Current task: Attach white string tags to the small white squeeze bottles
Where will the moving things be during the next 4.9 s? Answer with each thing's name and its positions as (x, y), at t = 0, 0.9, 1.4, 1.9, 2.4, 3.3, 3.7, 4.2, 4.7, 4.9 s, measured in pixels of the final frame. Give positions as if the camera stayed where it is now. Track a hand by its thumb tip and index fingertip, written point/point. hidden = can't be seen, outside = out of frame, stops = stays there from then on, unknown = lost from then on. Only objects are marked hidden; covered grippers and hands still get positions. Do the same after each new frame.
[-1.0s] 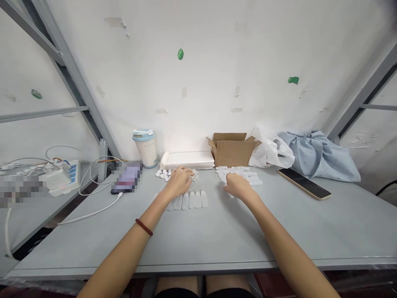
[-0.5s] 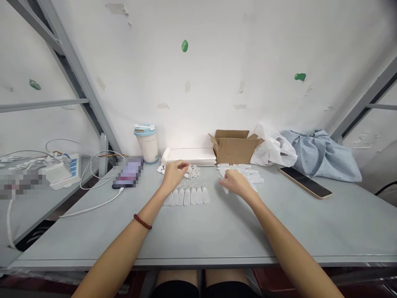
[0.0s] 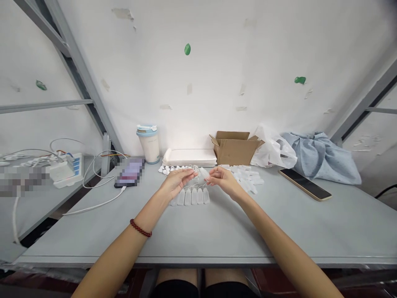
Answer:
small white squeeze bottle: (205, 175) (204, 177) (204, 178) (205, 179) (209, 186) (213, 194) stops
white string tag: (195, 171) (198, 171) (199, 175) (203, 166) (207, 177) (210, 184) stops
left hand: (193, 171)/(194, 170) (202, 173)/(201, 174) (202, 176)/(203, 178) (205, 178)/(203, 167) (210, 191)/(213, 181) (196, 174)/(197, 171) (213, 201)/(211, 187) (214, 204)/(212, 192) (194, 173)/(193, 171) (184, 169)/(185, 171)
right hand: (207, 178)/(211, 176) (205, 181)/(205, 179) (202, 183)/(201, 174) (205, 174)/(204, 173) (212, 182)/(212, 185) (218, 194)/(215, 194) (219, 202)/(222, 198) (218, 202)/(219, 201) unknown

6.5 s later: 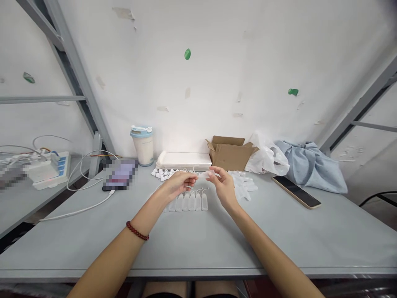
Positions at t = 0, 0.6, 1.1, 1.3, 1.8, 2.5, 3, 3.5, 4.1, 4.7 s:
small white squeeze bottle: (207, 175) (201, 175) (200, 175) (200, 176) (201, 176) (208, 177) (208, 186) (211, 200) stops
white string tag: (195, 173) (191, 170) (194, 170) (194, 170) (196, 169) (207, 168) (207, 177) hidden hidden (208, 191)
left hand: (199, 175)/(196, 180) (197, 173)/(195, 176) (198, 170)/(194, 175) (199, 170)/(195, 172) (201, 172)/(199, 174) (205, 178)/(205, 170) (211, 192)/(214, 177) (215, 207)/(217, 198) (214, 213)/(212, 199) (184, 179)/(187, 180)
right hand: (209, 173)/(208, 169) (202, 178)/(205, 177) (203, 177)/(204, 178) (203, 178)/(204, 179) (202, 179)/(202, 179) (208, 172)/(207, 174) (209, 179)/(209, 183) (215, 195)/(217, 200) (214, 197)/(217, 203) (230, 185)/(231, 187)

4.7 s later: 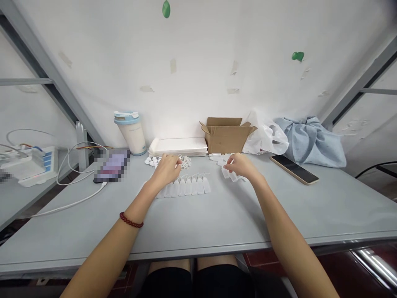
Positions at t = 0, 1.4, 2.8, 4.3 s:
small white squeeze bottle: (226, 171) (208, 166) (196, 162) (201, 162)
white string tag: hidden (187, 161) (187, 160) (198, 153)
left hand: (178, 166)/(182, 166) (186, 165)/(188, 168) (191, 164)/(183, 165) (198, 161)/(199, 164)
right hand: (226, 168)/(228, 170) (208, 170)/(211, 168) (201, 168)/(197, 161) (198, 162)/(196, 162)

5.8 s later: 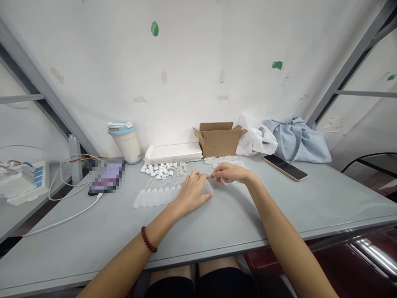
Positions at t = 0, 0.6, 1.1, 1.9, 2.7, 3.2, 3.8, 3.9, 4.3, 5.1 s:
small white squeeze bottle: hidden (225, 179) (221, 178) (200, 170) (197, 170) (193, 169) (201, 168) (202, 168) (206, 174) (214, 186)
white string tag: hidden hidden hidden (182, 163) (192, 166) (189, 166) (199, 158) (199, 158) (204, 165) hidden
left hand: (210, 194)/(210, 181) (210, 195)/(211, 182) (179, 171)/(181, 167) (184, 162)/(184, 163) (192, 168)/(194, 170) (195, 169)/(192, 170) (196, 170)/(196, 162) (199, 173)/(199, 160) (208, 179)/(209, 167) (215, 193)/(216, 184)
right hand: (214, 177)/(214, 182) (220, 175)/(224, 176) (222, 181)/(228, 180) (201, 171)/(200, 169) (196, 173)/(193, 169) (194, 173)/(191, 166) (200, 162)/(199, 165) (202, 162)/(199, 166) (207, 169)/(203, 173) (218, 184)/(214, 184)

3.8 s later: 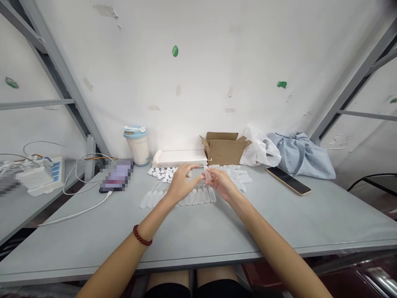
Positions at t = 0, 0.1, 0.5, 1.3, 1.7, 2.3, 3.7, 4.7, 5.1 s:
small white squeeze bottle: (207, 175) (208, 174) (212, 181) (217, 193) stops
small white squeeze bottle: hidden hidden hidden hidden hidden (223, 173) (209, 170) (203, 174) (203, 175)
white string tag: (205, 165) (205, 164) (209, 172) hidden hidden (214, 184) (214, 184) hidden hidden
white string tag: hidden hidden hidden hidden hidden hidden (186, 169) (197, 170) (199, 170)
left hand: (202, 176)/(202, 168) (205, 179)/(206, 167) (213, 186)/(214, 174) (218, 200)/(219, 192) (220, 199)/(218, 189) (180, 177)/(184, 176) (185, 168)/(185, 168) (198, 173)/(197, 173) (199, 174)/(202, 170)
right hand: (206, 169)/(204, 172) (207, 169)/(205, 172) (212, 176)/(208, 179) (222, 191)/(217, 191) (220, 190)/(218, 189) (222, 176)/(219, 172) (208, 171)/(213, 170) (203, 176)/(203, 173) (201, 177)/(203, 174)

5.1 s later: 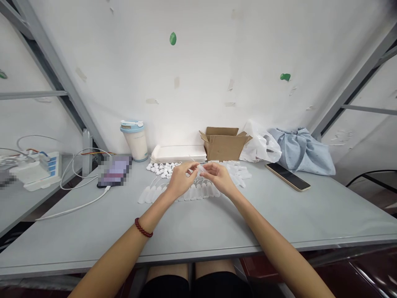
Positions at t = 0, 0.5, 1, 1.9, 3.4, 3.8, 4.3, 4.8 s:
small white squeeze bottle: (202, 171) (204, 170) (211, 177) (222, 188) stops
small white squeeze bottle: hidden hidden hidden hidden (213, 164) (213, 164) (222, 164) (207, 167)
white string tag: (198, 166) (202, 161) (209, 166) hidden (217, 179) (217, 179) (217, 179) hidden
white string tag: hidden hidden hidden hidden hidden hidden (184, 164) (195, 165)
left hand: (197, 170)/(201, 166) (202, 175)/(207, 167) (214, 182)/(216, 169) (223, 195)/(224, 186) (184, 172)/(190, 169) (182, 173)/(189, 172) (181, 168)/(188, 161) (196, 165)/(195, 164)
right hand: (200, 173)/(202, 169) (203, 170)/(201, 165) (213, 173)/(207, 172) (225, 187)/(225, 189) (218, 169)/(212, 168) (219, 169)/(213, 168) (217, 163)/(216, 165) (207, 169)/(211, 167)

